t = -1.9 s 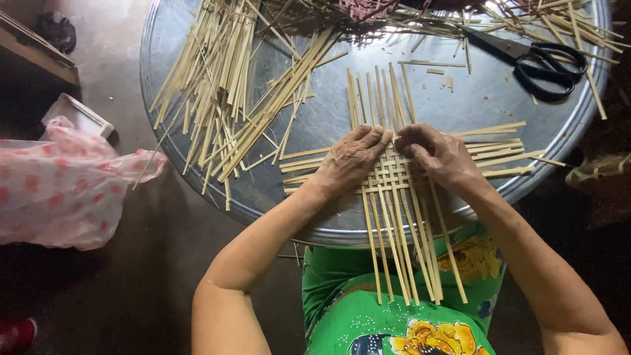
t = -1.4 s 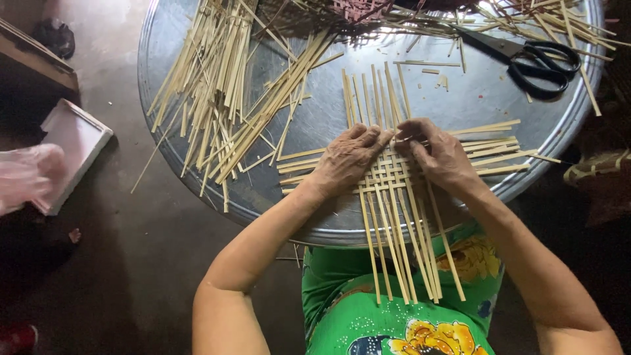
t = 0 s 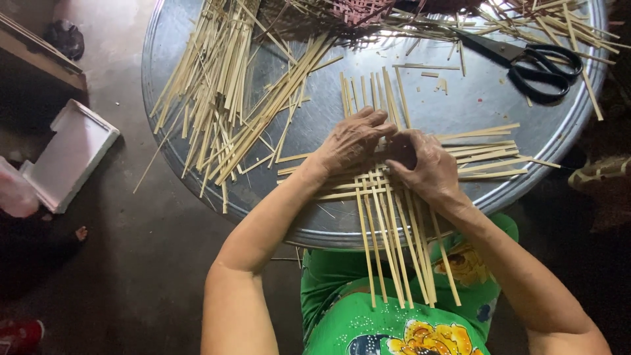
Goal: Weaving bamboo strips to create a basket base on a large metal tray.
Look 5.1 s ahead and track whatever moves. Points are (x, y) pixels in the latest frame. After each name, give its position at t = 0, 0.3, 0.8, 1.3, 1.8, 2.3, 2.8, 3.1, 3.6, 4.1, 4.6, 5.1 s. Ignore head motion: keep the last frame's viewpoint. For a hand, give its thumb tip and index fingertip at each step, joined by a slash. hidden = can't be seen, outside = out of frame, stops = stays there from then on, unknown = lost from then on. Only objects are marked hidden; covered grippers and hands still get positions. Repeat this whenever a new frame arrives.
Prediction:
left hand: (385, 141)/(393, 137) (391, 152)/(397, 132) (394, 145)/(396, 134) (346, 133)/(358, 131) (387, 172)/(390, 142) (386, 171)/(392, 141) (303, 138)/(311, 131) (338, 165)/(340, 154) (343, 178)/(349, 163) (360, 222)/(364, 210) (352, 219)/(355, 209) (242, 95)/(231, 87)
right hand: (391, 162)/(399, 137) (386, 167)/(399, 139) (387, 166)/(394, 140) (426, 130)/(416, 130) (395, 129)/(410, 128) (392, 132)/(405, 126) (403, 139)/(403, 138) (406, 140)/(404, 136) (423, 132)/(415, 129) (428, 140)/(419, 138) (413, 153)/(405, 148) (402, 161)/(402, 154)

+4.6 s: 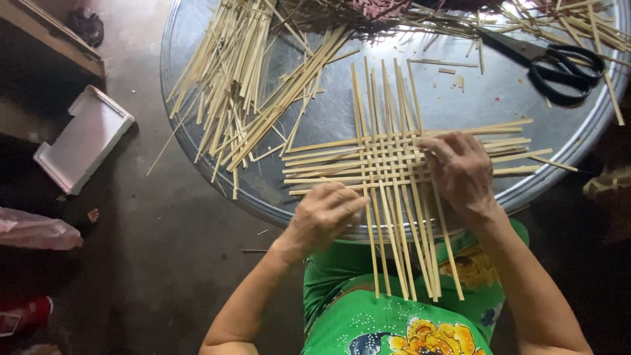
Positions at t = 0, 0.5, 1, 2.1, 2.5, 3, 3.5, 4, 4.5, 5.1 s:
single long bamboo strip: hidden hidden hidden (267, 87) (266, 92) (268, 94) (278, 109) (270, 94) stops
left hand: (362, 212)/(366, 202) (259, 85)/(248, 77) (282, 89)/(270, 74) (268, 92)/(269, 88) (276, 96)/(266, 96) (267, 90)/(266, 97) (276, 102)/(278, 97) (267, 100)/(269, 96) (265, 93)/(262, 91) (266, 92)/(263, 91)
right hand: (427, 150)/(419, 145) (415, 157)/(415, 150) (421, 156)/(418, 150) (422, 154)/(419, 150) (422, 154)/(419, 150) (433, 142)/(427, 138) (430, 147)/(425, 141) stops

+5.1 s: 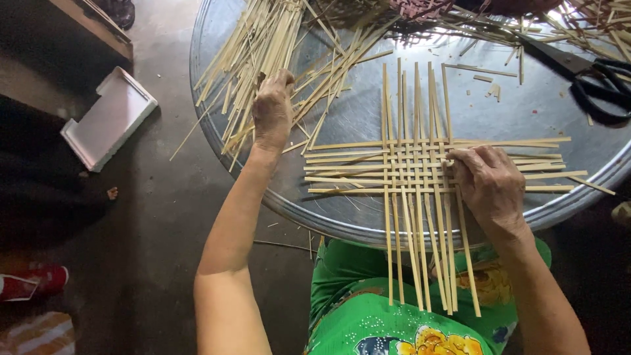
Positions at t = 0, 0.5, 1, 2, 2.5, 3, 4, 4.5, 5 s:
woven bamboo basket base: (420, 166) (420, 166) (420, 166) (420, 166) (420, 166) (423, 173) (420, 175) (427, 183) (432, 187)
single long bamboo strip: (296, 85) (312, 100) (394, 143) (518, 127) (458, 109) (456, 113) (453, 112) (464, 106) (429, 130)
left hand: (293, 86)/(291, 85) (300, 99)/(319, 94) (373, 142)/(359, 135) (357, 85)/(357, 81) (359, 71)/(363, 67) (363, 70)/(363, 75) (379, 73)/(386, 62) (384, 101)/(390, 97) (395, 144)/(388, 94)
right hand: (457, 159)/(452, 153) (466, 153)/(466, 141) (468, 157)/(461, 154) (500, 105)/(500, 100) (488, 133)/(463, 102) (477, 134)/(459, 107) (468, 132)/(459, 108) (475, 128)/(465, 99) (453, 133)/(428, 119)

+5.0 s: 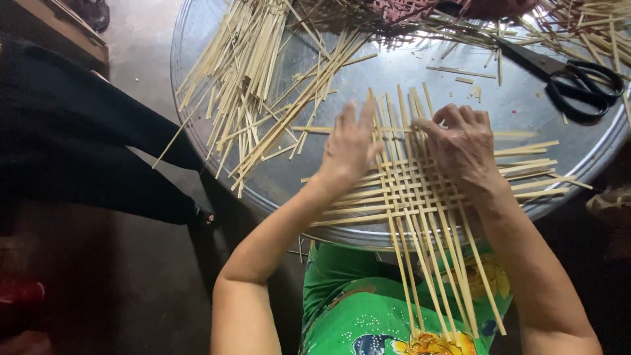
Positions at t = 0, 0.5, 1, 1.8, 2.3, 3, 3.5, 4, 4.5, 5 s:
single long bamboo strip: (414, 130) (418, 126) (421, 133) (423, 134) (413, 131) (401, 124) (402, 131) (419, 137) (430, 134) (430, 134)
left hand: (382, 145)/(373, 96) (399, 171)/(377, 132) (395, 168)/(386, 144) (400, 155)/(408, 132) (414, 137)/(404, 139) (398, 131)/(399, 131) (400, 129)/(394, 131) (397, 140)/(395, 134) (422, 150)/(435, 134) (432, 147)/(430, 134)
right hand: (437, 133)/(413, 119) (409, 144)/(402, 127) (408, 144)/(410, 140) (416, 142)/(423, 144) (422, 135)/(424, 136) (388, 89)/(395, 85) (415, 94)/(423, 93) (433, 107)/(430, 97) (468, 111)/(450, 122) (489, 132)/(456, 154)

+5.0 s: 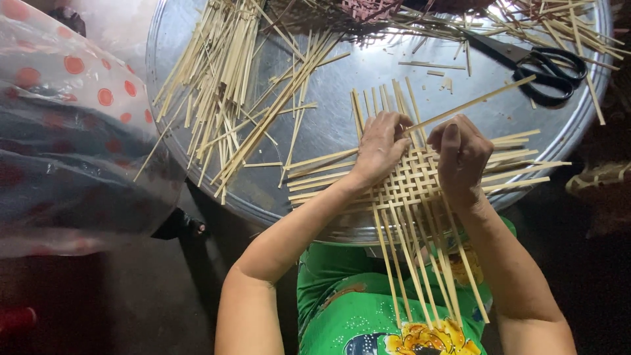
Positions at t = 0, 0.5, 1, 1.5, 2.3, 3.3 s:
single long bamboo strip: (408, 129) (406, 124) (392, 112) (381, 113) (382, 114) (408, 123)
left hand: (410, 141)/(408, 129) (411, 123)/(406, 133) (398, 113)/(396, 116) (386, 115)/(387, 115) (387, 113)/(391, 116) (420, 128)/(418, 120)
right hand: (459, 123)/(431, 147) (429, 118)/(419, 125) (394, 95)/(387, 93) (377, 84)/(380, 79) (412, 97)/(414, 97) (430, 136)/(427, 132)

